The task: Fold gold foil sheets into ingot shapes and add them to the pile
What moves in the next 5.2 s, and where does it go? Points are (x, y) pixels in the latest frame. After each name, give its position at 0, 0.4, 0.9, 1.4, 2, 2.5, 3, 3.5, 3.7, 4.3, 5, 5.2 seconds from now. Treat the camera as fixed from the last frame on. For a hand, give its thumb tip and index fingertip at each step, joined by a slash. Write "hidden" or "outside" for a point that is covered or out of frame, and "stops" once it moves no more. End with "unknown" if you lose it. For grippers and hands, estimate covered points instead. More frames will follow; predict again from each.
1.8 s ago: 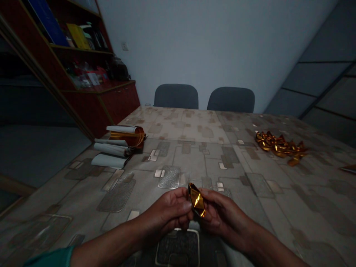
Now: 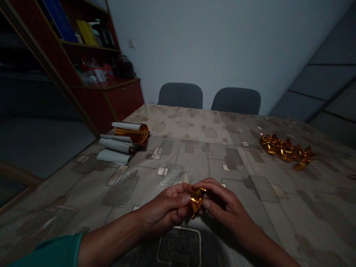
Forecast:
folded gold foil ingot: (197, 202) (196, 202) (198, 203) (196, 205) (193, 205) (195, 206) (195, 203) (193, 207) (193, 208) (198, 202) (193, 189) (193, 190)
left hand: (193, 199)/(195, 192) (190, 200)/(192, 189) (193, 200)/(192, 197) (193, 199)/(190, 196) (200, 199)/(187, 196) (198, 197)/(189, 195) (192, 196)/(190, 194) (199, 200)/(188, 195) (198, 199)/(188, 196) (193, 199)/(191, 196) (191, 191)/(189, 181) (191, 190)/(188, 183)
right hand: (201, 201)/(193, 191) (202, 190)/(200, 205) (202, 195)/(202, 207) (200, 195)/(202, 207) (197, 197)/(198, 207) (197, 197)/(198, 208) (200, 195)/(197, 205) (197, 197)/(191, 207) (197, 199)/(190, 209) (202, 196)/(202, 207) (198, 200)/(194, 186) (194, 207)/(193, 188)

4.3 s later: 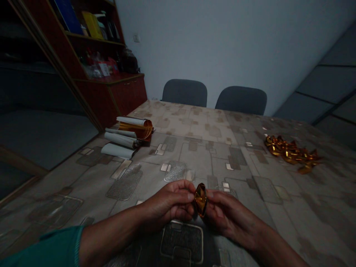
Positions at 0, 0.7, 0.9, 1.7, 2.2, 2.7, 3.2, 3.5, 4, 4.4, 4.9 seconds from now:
folded gold foil ingot: (201, 200) (196, 187) (197, 187) (199, 204) (199, 211) (199, 211) (200, 208) (200, 201) (201, 205) (199, 197) (202, 189)
left hand: (197, 196)/(194, 193) (194, 188)/(193, 178) (194, 187)/(191, 180) (201, 201)/(197, 193) (204, 212)/(198, 201) (204, 208)/(198, 203) (201, 203)/(198, 196) (199, 198)/(197, 192) (200, 198)/(197, 193) (196, 194)/(196, 187) (195, 192)/(197, 182)
right hand: (206, 193)/(205, 204) (201, 197)/(197, 183) (197, 203)/(196, 185) (204, 192)/(200, 204) (194, 211)/(199, 214) (192, 208)/(200, 215) (194, 205)/(197, 211) (204, 197)/(200, 213) (199, 200)/(197, 208) (205, 193)/(200, 201) (210, 191)/(203, 196)

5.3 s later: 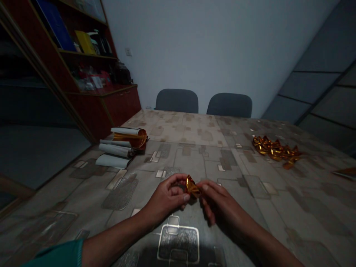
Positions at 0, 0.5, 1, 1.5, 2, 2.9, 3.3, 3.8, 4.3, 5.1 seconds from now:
folded gold foil ingot: (192, 188) (209, 180) (296, 165) (286, 163) (294, 165) (307, 170) (306, 166) (304, 167) (304, 167) hidden
left hand: (192, 197)/(188, 180) (190, 197)/(189, 178) (187, 196)/(192, 185) (186, 196)/(190, 184) (186, 196)/(190, 185) (186, 195)/(190, 186) (186, 194)/(190, 185) (186, 194)/(190, 186) (185, 194)/(190, 186) (186, 189)/(190, 192)
right hand: (201, 186)/(199, 194) (206, 183)/(203, 177) (285, 165)/(288, 166) (277, 164)/(281, 163) (287, 165)/(293, 166) (302, 170)/(315, 165) (299, 165)/(304, 165) (297, 167)/(297, 164) (300, 165)/(301, 158) (282, 160)/(278, 156)

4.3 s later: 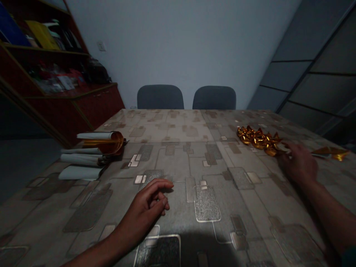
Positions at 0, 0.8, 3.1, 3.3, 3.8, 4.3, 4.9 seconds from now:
folded gold foil ingot: (284, 153) hidden (274, 151) stops
gold foil sheet with white back: hidden hidden (82, 148) (86, 144) (172, 177) (183, 187) (181, 203)
left hand: (167, 198)/(172, 188) (166, 193)/(172, 195) (85, 145)/(74, 151) (79, 140)/(74, 149) (161, 215)/(177, 212) (178, 216)/(180, 219) (164, 195)/(172, 189)
right hand: (281, 150)/(281, 144) (263, 148)/(260, 145) (173, 200)/(164, 204) (173, 199)/(164, 203) (200, 156)/(181, 167) (193, 173)/(194, 171) (199, 202)/(199, 204)

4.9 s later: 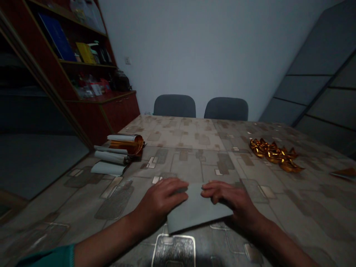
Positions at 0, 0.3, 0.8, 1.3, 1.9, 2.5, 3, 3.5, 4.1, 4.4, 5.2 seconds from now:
gold foil sheet with white back: (196, 207) (194, 219) (194, 204) (193, 202) (193, 203) (194, 204) (194, 203) (195, 199) stops
left hand: (180, 197)/(188, 193) (164, 224)/(186, 214) (180, 214)/(178, 218) (177, 205)/(186, 197) outside/(204, 211) (196, 265)/(205, 211) (193, 266)/(204, 214) (190, 262)/(202, 211) (189, 255)/(202, 208) (176, 251)/(194, 209) (159, 245)/(175, 210)
right hand: (212, 208)/(213, 210) (221, 229)/(202, 227) (209, 213)/(207, 221) (205, 201)/(211, 203) (209, 196)/(213, 202) (209, 194)/(214, 200) (208, 194)/(216, 199) (218, 195)/(217, 203) (211, 222)/(202, 212) (212, 221)/(203, 213) (224, 215)/(215, 210)

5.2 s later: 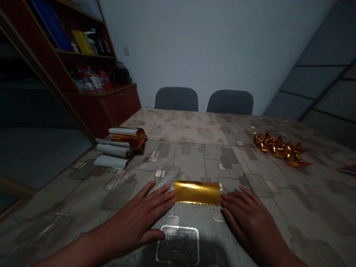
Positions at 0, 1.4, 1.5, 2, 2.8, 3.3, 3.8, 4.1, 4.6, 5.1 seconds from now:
gold foil sheet with white back: (197, 193) (194, 188) (194, 188) (192, 184) (198, 188) (198, 195) stops
left hand: (163, 235)/(178, 202) (179, 206)/(185, 199) (178, 204)/(185, 196) (176, 192)/(186, 189) (182, 201)/(182, 205) (180, 203)/(181, 202) (180, 199)/(178, 200) (179, 198)/(178, 200) (179, 198)/(177, 200) (175, 196)/(176, 197)
right hand: (227, 208)/(218, 203) (195, 202)/(195, 201) (195, 201)/(196, 200) (198, 195)/(198, 197) (195, 204)/(196, 209) (196, 201)/(202, 215) (199, 201)/(203, 212) (199, 201)/(201, 210) (198, 202)/(200, 208) (200, 201)/(200, 206)

